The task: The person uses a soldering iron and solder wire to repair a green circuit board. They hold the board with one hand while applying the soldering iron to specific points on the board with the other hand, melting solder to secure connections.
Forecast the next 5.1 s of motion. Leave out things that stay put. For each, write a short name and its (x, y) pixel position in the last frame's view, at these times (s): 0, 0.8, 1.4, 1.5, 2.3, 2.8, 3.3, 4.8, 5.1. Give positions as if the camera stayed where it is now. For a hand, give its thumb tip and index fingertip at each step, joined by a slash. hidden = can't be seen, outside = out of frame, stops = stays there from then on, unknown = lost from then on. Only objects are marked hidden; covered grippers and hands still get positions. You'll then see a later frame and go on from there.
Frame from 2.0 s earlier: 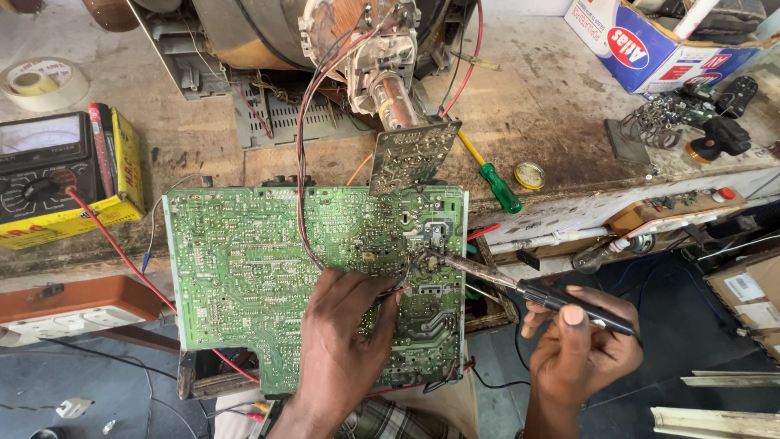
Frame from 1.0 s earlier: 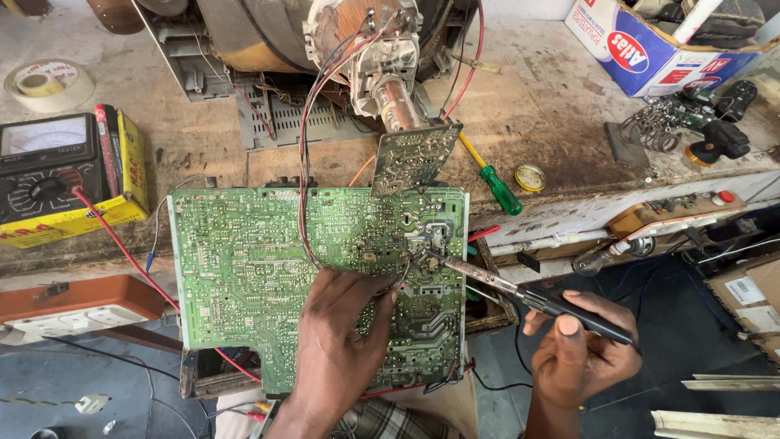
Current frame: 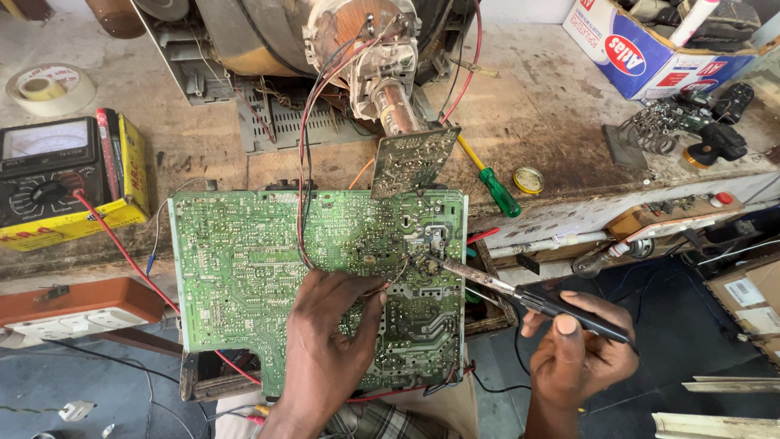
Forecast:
black-handled soldering iron: (523, 298) (528, 297) (516, 298) (516, 297) (508, 299) (507, 304) (511, 304) (540, 312) (551, 310)
bundle of red and black wires: (302, 155) (301, 155) (302, 156) (303, 157) (304, 156) (309, 158) (312, 162) (179, 95) (195, 81)
left hand: (375, 298)/(378, 282) (374, 298)/(376, 282) (374, 298)/(378, 283) (374, 299)/(377, 284) (374, 300)/(379, 283) (388, 307)/(388, 292) (386, 311)/(388, 295) (158, 236)/(166, 216) (195, 187)/(199, 175)
right hand: (566, 315)/(569, 301) (570, 314)/(572, 299) (558, 315)/(561, 300) (557, 314)/(560, 299) (549, 315)/(552, 301) (546, 318)/(549, 307) (549, 319)/(551, 306) (583, 337)/(575, 325) (602, 326)/(589, 308)

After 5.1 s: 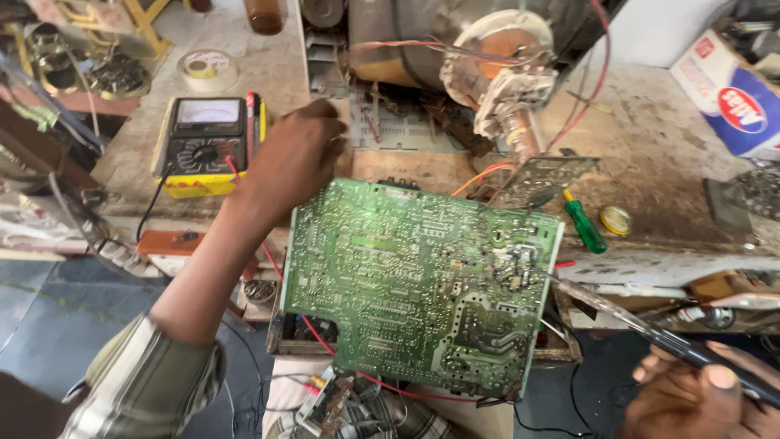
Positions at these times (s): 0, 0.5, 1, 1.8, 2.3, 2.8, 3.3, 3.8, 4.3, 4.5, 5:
black-handled soldering iron: (659, 338) (740, 363) (750, 397) (688, 380) (661, 378) (653, 379) (608, 365) (621, 358) (687, 339) outside outside
bundle of red and black wires: (356, 49) (386, 93) (412, 132) stops
left hand: (340, 141)/(344, 131) (397, 149)/(387, 130) (356, 179)/(351, 180) (383, 342)/(393, 338) outside outside outside outside (302, 329)/(299, 321) (307, 333)/(305, 321) (616, 377)/(626, 384)
right hand: (727, 369)/(712, 348) outside/(752, 395) outside/(776, 426) (763, 425)/(756, 415) (746, 420)/(721, 402) (732, 415)/(710, 402) (678, 403)/(678, 384) (671, 387)/(667, 364) (706, 363)/(680, 348) outside outside

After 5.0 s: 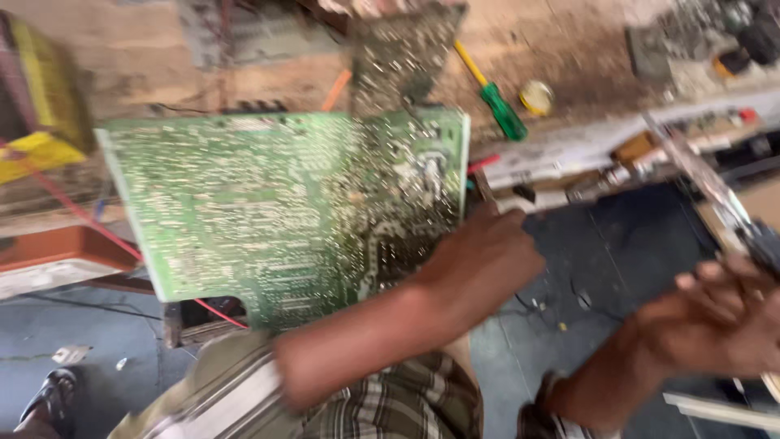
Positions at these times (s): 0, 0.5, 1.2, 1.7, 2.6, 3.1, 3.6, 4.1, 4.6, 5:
black-handled soldering iron: (750, 233) (684, 179) (690, 166) (569, 234) (413, 296) (392, 277) (412, 278) (466, 277) (530, 263) (528, 258)
green spool of solder wire: hidden hidden hidden (463, 307) (352, 377) (315, 322) (297, 348) (253, 311) (235, 312) (508, 266)
left hand: (490, 278)/(500, 282) (481, 267)/(492, 251) (500, 283)/(502, 269) (465, 346)/(454, 331) (339, 371)/(350, 350) (299, 314)/(325, 308) (344, 359)/(328, 323) (292, 306)/(282, 300) (277, 289)/(254, 286) (521, 296)/(517, 264)
right hand: outside/(743, 275) (718, 292)/(691, 267) (709, 273)/(694, 254) (601, 280)/(580, 250) (400, 363)/(432, 332) (378, 345)/(405, 316) (399, 333)/(425, 310) (510, 332)/(526, 294) (616, 296)/(622, 281) (646, 305)/(670, 289)

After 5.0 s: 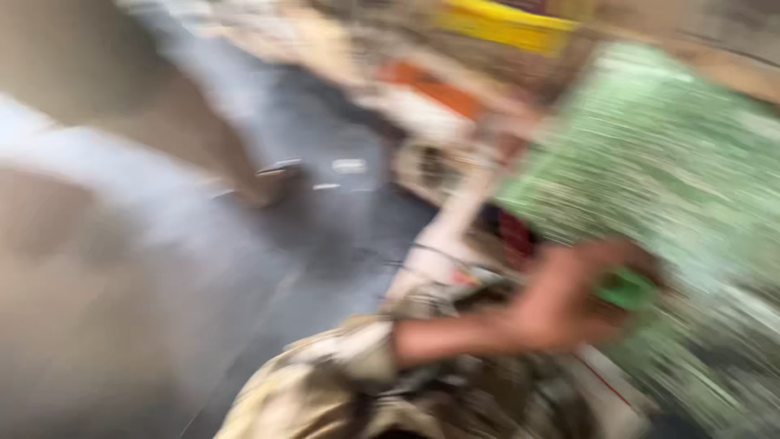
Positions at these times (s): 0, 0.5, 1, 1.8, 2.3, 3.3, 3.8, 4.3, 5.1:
black-handled soldering iron: (629, 290) (635, 282) (642, 273) (589, 245) (582, 253) (572, 259) stops
green spool of solder wire: (624, 289) (516, 273) (400, 255) (385, 260) stops
left hand: (629, 318)/(636, 289) outside (435, 246)/(427, 238) (407, 252)/(405, 243) stops
right hand: (738, 358)/(758, 351) (750, 338)/(746, 324) (731, 303)/(714, 289) (669, 260)/(654, 254) (661, 271)/(660, 260) (647, 279)/(652, 266) (644, 278)/(651, 268) (644, 276)/(651, 268) (645, 283)/(652, 270)

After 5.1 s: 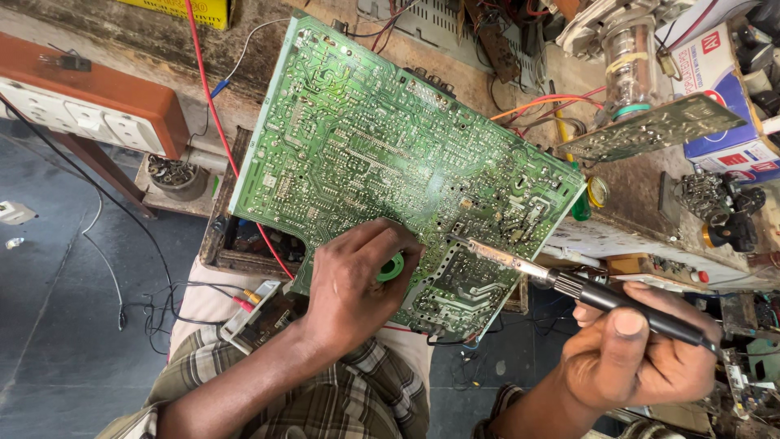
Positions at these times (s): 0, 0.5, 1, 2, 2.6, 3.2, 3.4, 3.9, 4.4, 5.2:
black-handled soldering iron: (567, 283) (567, 284) (568, 286) (583, 274) (573, 277) (573, 278) (573, 278) (572, 278) (572, 281) (562, 272)
right hand: (643, 310)/(643, 297) (640, 312)/(644, 303) (641, 312)/(646, 300) (656, 292)/(650, 280) (651, 294)/(644, 285) (650, 298)/(644, 288) (648, 300)/(645, 293) (646, 300)/(639, 291) (649, 305)/(640, 291) (624, 294)/(622, 280)

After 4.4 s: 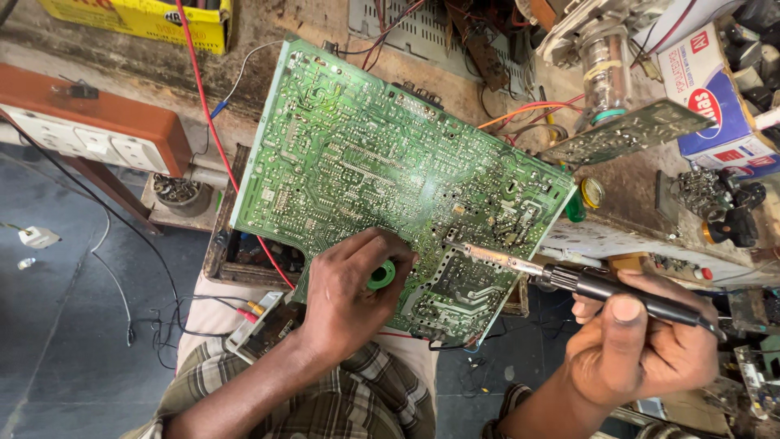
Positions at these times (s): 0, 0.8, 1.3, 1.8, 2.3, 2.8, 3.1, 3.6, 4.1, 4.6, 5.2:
black-handled soldering iron: (559, 277) (551, 269) (595, 301) (623, 317) (612, 302) (576, 271) (566, 270) (565, 276) (567, 277) stops
green spool of solder wire: (379, 274) (381, 269) (385, 275) (395, 278) (408, 280) (424, 283) (412, 257) (418, 256) (421, 255) stops
left hand: (403, 263)/(405, 256) (412, 256)/(409, 253) (421, 264)/(415, 261) (498, 308)/(498, 318) (478, 255)/(473, 265) (464, 264)/(451, 268) (440, 242)/(433, 240) (446, 242)/(439, 237) (450, 242)/(441, 237) stops
right hand: (632, 297)/(626, 283) (611, 287)/(611, 274) (669, 322)/(652, 309) (695, 341)/(673, 335) (688, 327)/(661, 323) (635, 285)/(610, 288) (623, 282)/(603, 289) (623, 288)/(599, 298) (627, 292)/(602, 299) stops

